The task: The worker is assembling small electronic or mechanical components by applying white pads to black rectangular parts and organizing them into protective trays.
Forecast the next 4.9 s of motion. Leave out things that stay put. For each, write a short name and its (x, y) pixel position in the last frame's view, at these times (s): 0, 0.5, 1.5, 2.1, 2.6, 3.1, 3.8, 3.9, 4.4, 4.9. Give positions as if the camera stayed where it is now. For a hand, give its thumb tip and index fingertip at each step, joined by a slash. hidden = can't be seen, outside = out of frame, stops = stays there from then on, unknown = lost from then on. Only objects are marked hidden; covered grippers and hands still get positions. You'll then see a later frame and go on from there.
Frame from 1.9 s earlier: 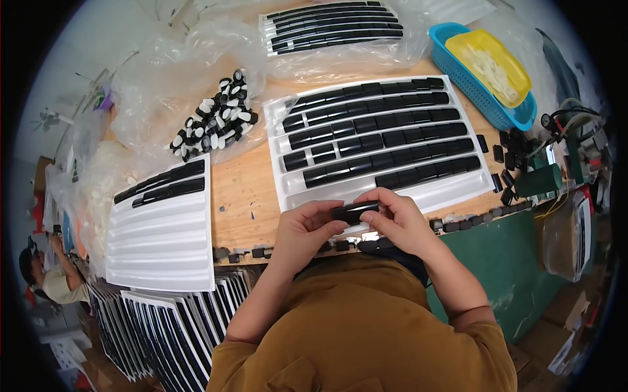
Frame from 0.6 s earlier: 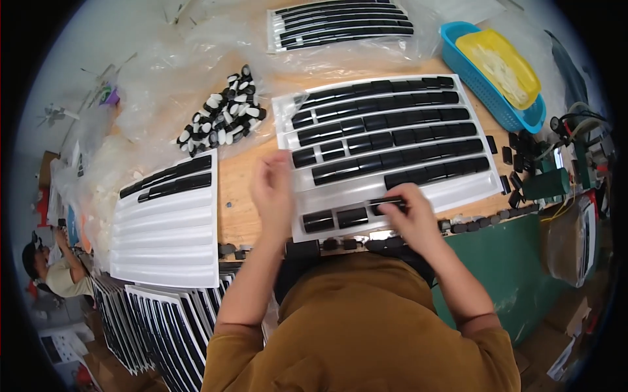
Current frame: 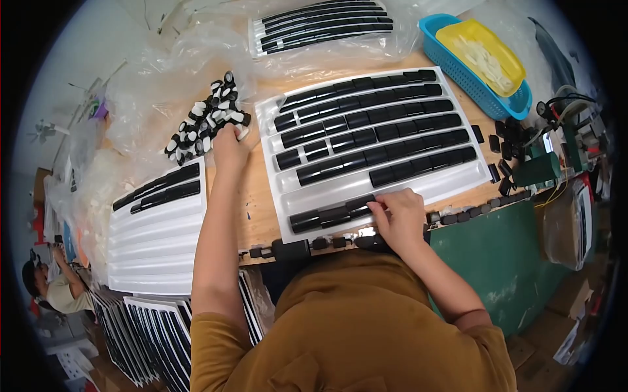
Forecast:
black rectangular shell: (382, 176) (382, 176) (371, 203) (374, 217) (384, 207) (392, 199) stops
black rectangular shell: (403, 171) (403, 171) (403, 171) (403, 171) (403, 171) (403, 171) (403, 171) (403, 171) (405, 166) (367, 196)
black cap with white insert: hidden (281, 166) (350, 207) (355, 220) hidden hidden hidden hidden hidden hidden
black cap with white insert: hidden hidden hidden hidden hidden hidden (205, 144) (211, 147) (318, 191) (339, 205)
left hand: (238, 139)/(236, 134) (285, 166)/(280, 160) (353, 218)/(356, 197) (343, 211)/(350, 199) (340, 190)/(360, 170) (225, 146)/(219, 139) (210, 145)/(208, 140) (218, 147)/(217, 143) (313, 177)/(314, 170) (350, 212)/(351, 191)
right hand: (374, 205)/(381, 203) (387, 185)/(387, 163) (376, 210)/(372, 196) (372, 217)/(370, 212) (361, 206)/(360, 214) (394, 181)/(401, 187) (408, 181)/(413, 165) (405, 183)/(408, 163) (405, 170)/(405, 161) (373, 196)/(367, 186)

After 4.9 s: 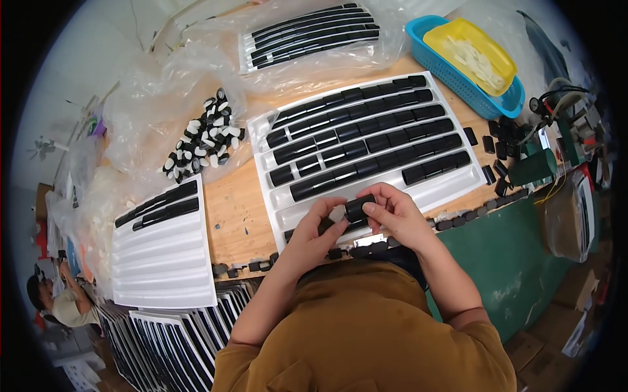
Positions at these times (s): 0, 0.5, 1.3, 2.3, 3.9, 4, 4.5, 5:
black rectangular shell: (360, 208) (375, 202) (369, 233) (410, 199) (403, 206) stops
black rectangular shell: (413, 174) (413, 174) (413, 174) (413, 174) (413, 174) (413, 174) (419, 177) (396, 201)
black cap with white insert: hidden hidden hidden hidden (350, 192) (350, 192) (355, 194) (365, 203)
left hand: (343, 225)/(344, 203) (333, 228)/(333, 203) (349, 231)/(354, 208) (219, 155)/(211, 160) (347, 201)/(347, 185) (349, 200)/(347, 184) (352, 203)/(352, 184) (360, 216)/(363, 196)
right hand: (366, 207)/(360, 197) (379, 202)/(373, 193) (367, 234)/(363, 225) (406, 200)/(422, 192) (417, 187)/(418, 171) (417, 185)/(417, 170) (418, 187)/(415, 171) (392, 210)/(391, 197)

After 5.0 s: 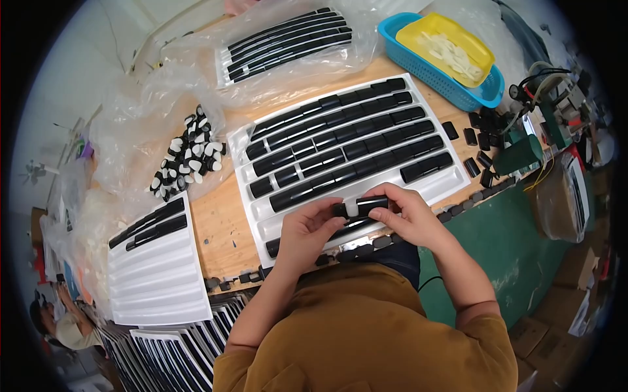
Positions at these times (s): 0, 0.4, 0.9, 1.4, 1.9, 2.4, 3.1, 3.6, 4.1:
black rectangular shell: (372, 205) (366, 216) (361, 225) (393, 210) (414, 199) (412, 194) (407, 197) stops
black cap with white insert: (344, 209) (345, 218) (343, 229) hidden hidden hidden hidden hidden hidden
black cap with white insert: hidden hidden hidden hidden hidden (191, 157) (326, 199) stops
left hand: (341, 221)/(342, 201) (345, 231)/(347, 209) (332, 214)/(339, 199) (328, 202)/(340, 176) (217, 170)/(216, 165) (195, 157)/(196, 157) (323, 209)/(322, 192) (325, 208)/(327, 192) (321, 207)/(321, 190)
right hand: (372, 213)/(369, 201) (369, 224)/(363, 210) (361, 228)/(362, 221) (354, 221)/(351, 235) (415, 185)/(423, 188) (423, 191)/(431, 192) (405, 180)/(418, 163) (415, 180)/(416, 162) (418, 183)/(416, 168)

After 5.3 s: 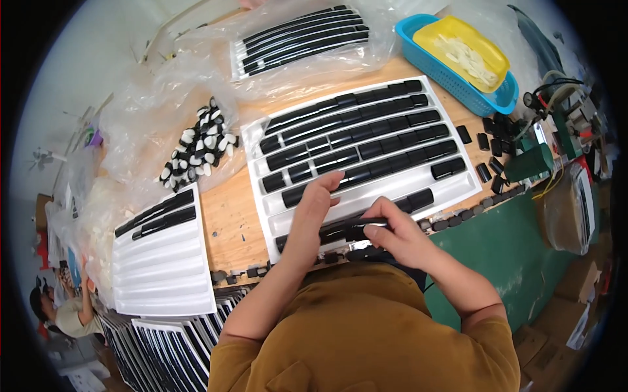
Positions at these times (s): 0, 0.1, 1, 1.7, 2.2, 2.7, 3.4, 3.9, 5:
black rectangular shell: (367, 228) (352, 245) (452, 193) (444, 192) stops
black rectangular shell: (442, 171) (442, 171) (442, 171) (442, 171) (439, 171) (395, 202) (378, 214) (375, 229) (477, 177)
black cap with white insert: hidden hidden hidden (290, 171) (334, 196) (366, 220) (356, 218) (355, 231) hidden
left hand: (322, 188)/(340, 177) (332, 191)/(354, 178) (241, 140)/(234, 141) (287, 164)/(296, 158) (341, 208)/(342, 191) (358, 230)/(359, 208) (358, 229)/(359, 207) (352, 240)/(357, 220) (219, 157)/(210, 153)
right hand: (367, 231)/(365, 223) (351, 247)/(348, 236) (447, 193)/(462, 189) (442, 172)/(462, 159) (432, 178)/(446, 168) (394, 208)/(393, 194) (378, 222)/(376, 206) (372, 237)/(370, 224) (478, 181)/(486, 179)

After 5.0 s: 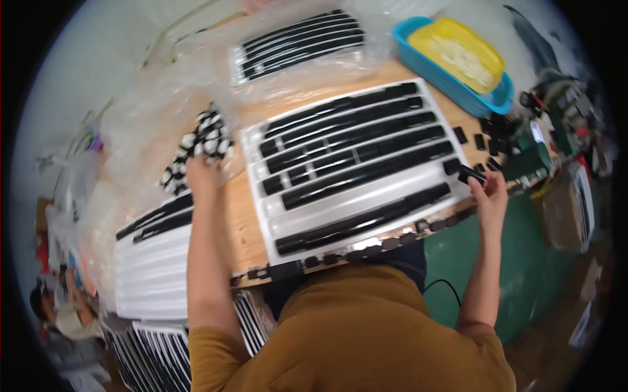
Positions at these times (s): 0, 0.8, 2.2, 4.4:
black rectangular shell: (471, 175) (453, 184) stops
black rectangular shell: (451, 166) (451, 166) (355, 210) (281, 226)
black cap with white insert: hidden (264, 176) (330, 216) hidden
left hand: (215, 163)/(206, 159) (258, 179)/(259, 171) (325, 229)/(326, 208) (210, 168)/(204, 162)
right hand: (472, 179)/(481, 176) (463, 176)/(472, 165) (358, 217)/(353, 202) (287, 224)/(289, 217)

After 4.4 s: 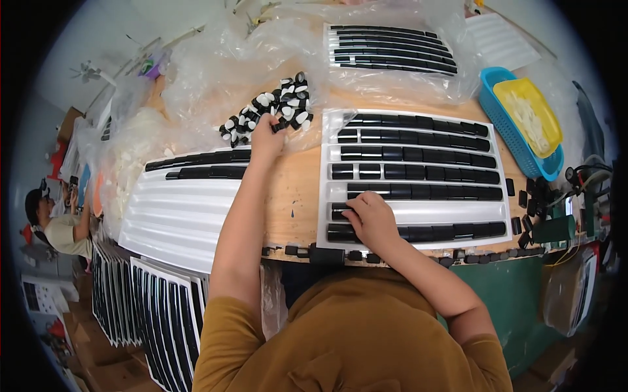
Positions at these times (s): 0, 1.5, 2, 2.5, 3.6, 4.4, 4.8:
black rectangular shell: (357, 190) (357, 190) (377, 197) (376, 217) (372, 207) (372, 212) (372, 212)
black cap with white insert: hidden (320, 197) (332, 201) (358, 216) hidden hidden hidden
left hand: (283, 132)/(279, 124) (311, 202)/(313, 191) (326, 208)/(326, 192) (357, 223)/(360, 206) (295, 134)/(293, 127) (330, 182)/(330, 169) (334, 192)/(333, 179)
right hand: (347, 211)/(352, 206) (368, 199)/(365, 182) (384, 203)/(379, 189) (382, 221)/(377, 207) (378, 214)/(377, 202) (386, 198)/(386, 180) (394, 198)/(397, 183)

